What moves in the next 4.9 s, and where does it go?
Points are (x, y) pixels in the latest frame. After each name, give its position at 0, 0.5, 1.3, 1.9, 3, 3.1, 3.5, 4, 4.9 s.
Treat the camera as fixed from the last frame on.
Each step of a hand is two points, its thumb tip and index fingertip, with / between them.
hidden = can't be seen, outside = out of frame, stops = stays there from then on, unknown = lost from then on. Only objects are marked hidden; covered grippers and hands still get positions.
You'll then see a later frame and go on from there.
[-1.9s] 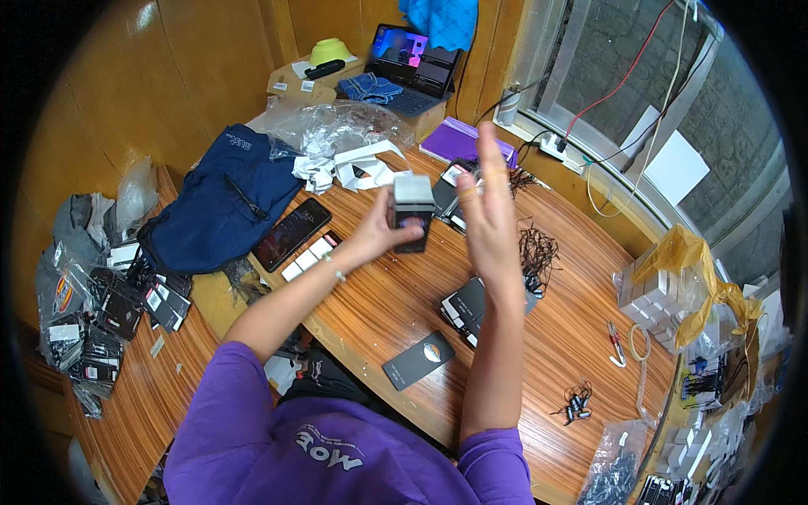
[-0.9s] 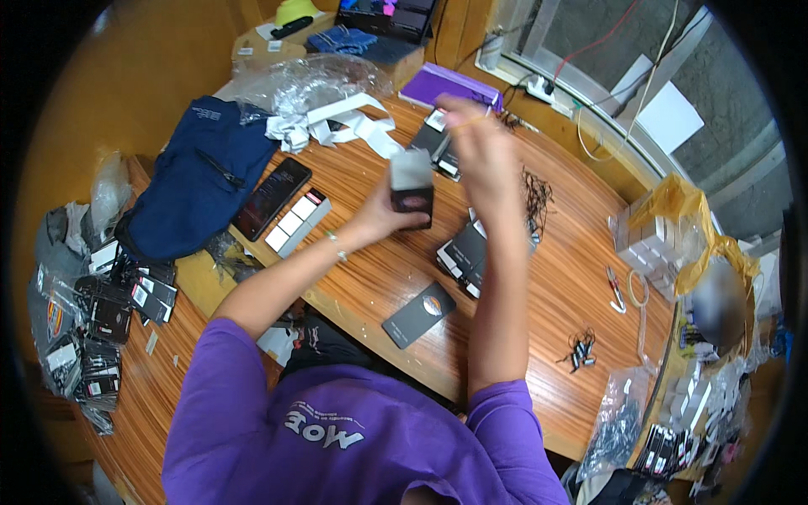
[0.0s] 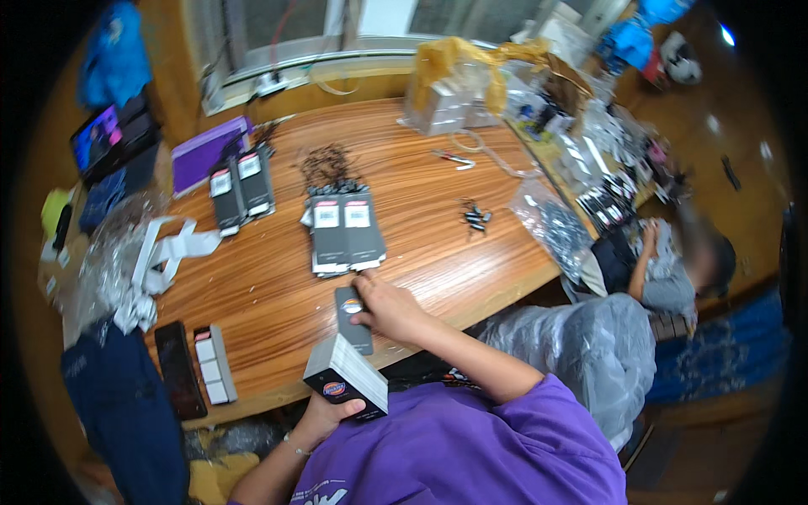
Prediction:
thick stack of black hang tags: (346, 376) (339, 375) (331, 380) (357, 316) (398, 307) (398, 307) (404, 311) (395, 298) (417, 318)
single black hang tag with logo: (352, 319) (355, 326) (414, 307) (448, 312) (419, 327) (419, 325) hidden hidden hidden
yellow rubber band: hidden hidden hidden (460, 296) (461, 328) (449, 307) (423, 302) (388, 296) hidden
left hand: (361, 403)/(350, 372) (350, 395)/(340, 362) (344, 409)/(335, 376) (384, 332)/(321, 296) (422, 339)/(375, 290) (420, 340)/(373, 289) (421, 343)/(381, 289) (418, 331)/(407, 300) (431, 341)/(393, 292)
right hand: (356, 320)/(361, 286) (355, 332)/(360, 297) (413, 303)/(417, 278) (453, 316)/(447, 301) (417, 335)/(424, 296) (416, 337)/(426, 277) (411, 344)/(417, 279) (366, 322)/(356, 289) (433, 272)/(393, 254)

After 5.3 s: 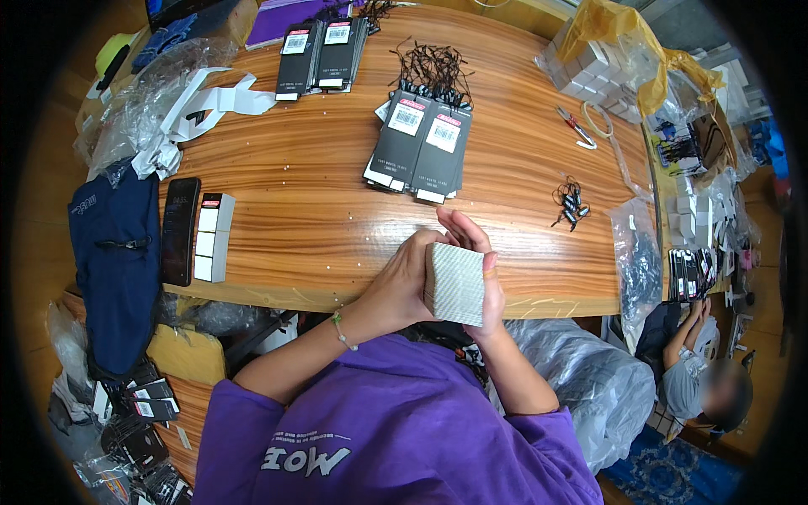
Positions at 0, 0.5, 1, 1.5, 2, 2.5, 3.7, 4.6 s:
thick stack of black hang tags: (454, 284) (455, 282) (444, 295) (441, 314) (448, 300) (468, 266) (449, 274) hidden
yellow rubber band: hidden hidden (516, 297) (514, 288) (512, 278) (504, 257) (467, 270) hidden
left hand: (454, 311)/(446, 241) (454, 309)/(447, 249) (445, 361)/(463, 309) (422, 376)/(457, 305) (435, 364)/(453, 258) (464, 302)/(456, 230) (452, 302)/(461, 238) (460, 274)/(468, 251)
right hand: (501, 253)/(452, 212) (500, 241)/(457, 215) (502, 307)/(484, 239) (502, 259)/(476, 243) (500, 301)/(481, 237) (466, 318)/(476, 230) (447, 304)/(436, 250) (443, 305)/(442, 262)

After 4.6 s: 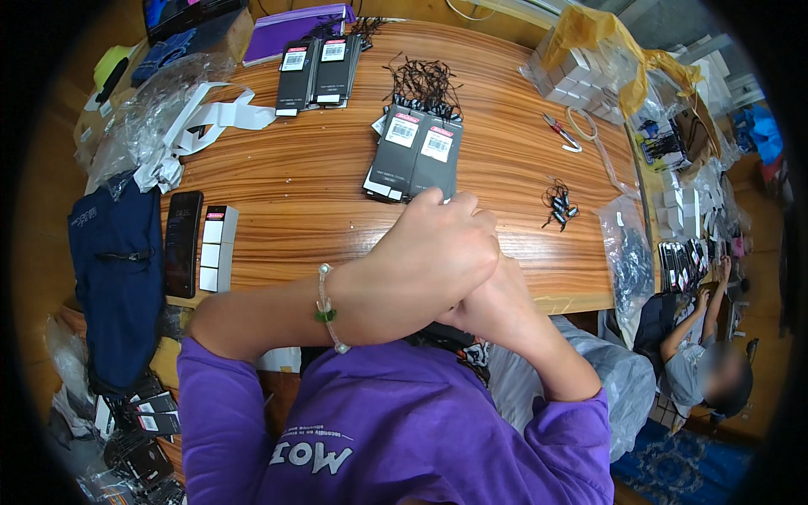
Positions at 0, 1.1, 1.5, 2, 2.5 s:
thick stack of black hang tags: hidden (437, 269) (437, 258) (442, 250) (444, 267)
yellow rubber band: hidden (425, 251) (422, 237) (433, 223) hidden
left hand: (460, 274)/(467, 252) (444, 229)/(437, 239) (440, 201)/(439, 212) (450, 193)/(455, 203) (438, 213)/(450, 223)
right hand: (445, 306)/(442, 265) (443, 294)/(431, 242) (442, 290)/(427, 232) (446, 283)/(430, 218) (453, 295)/(432, 231)

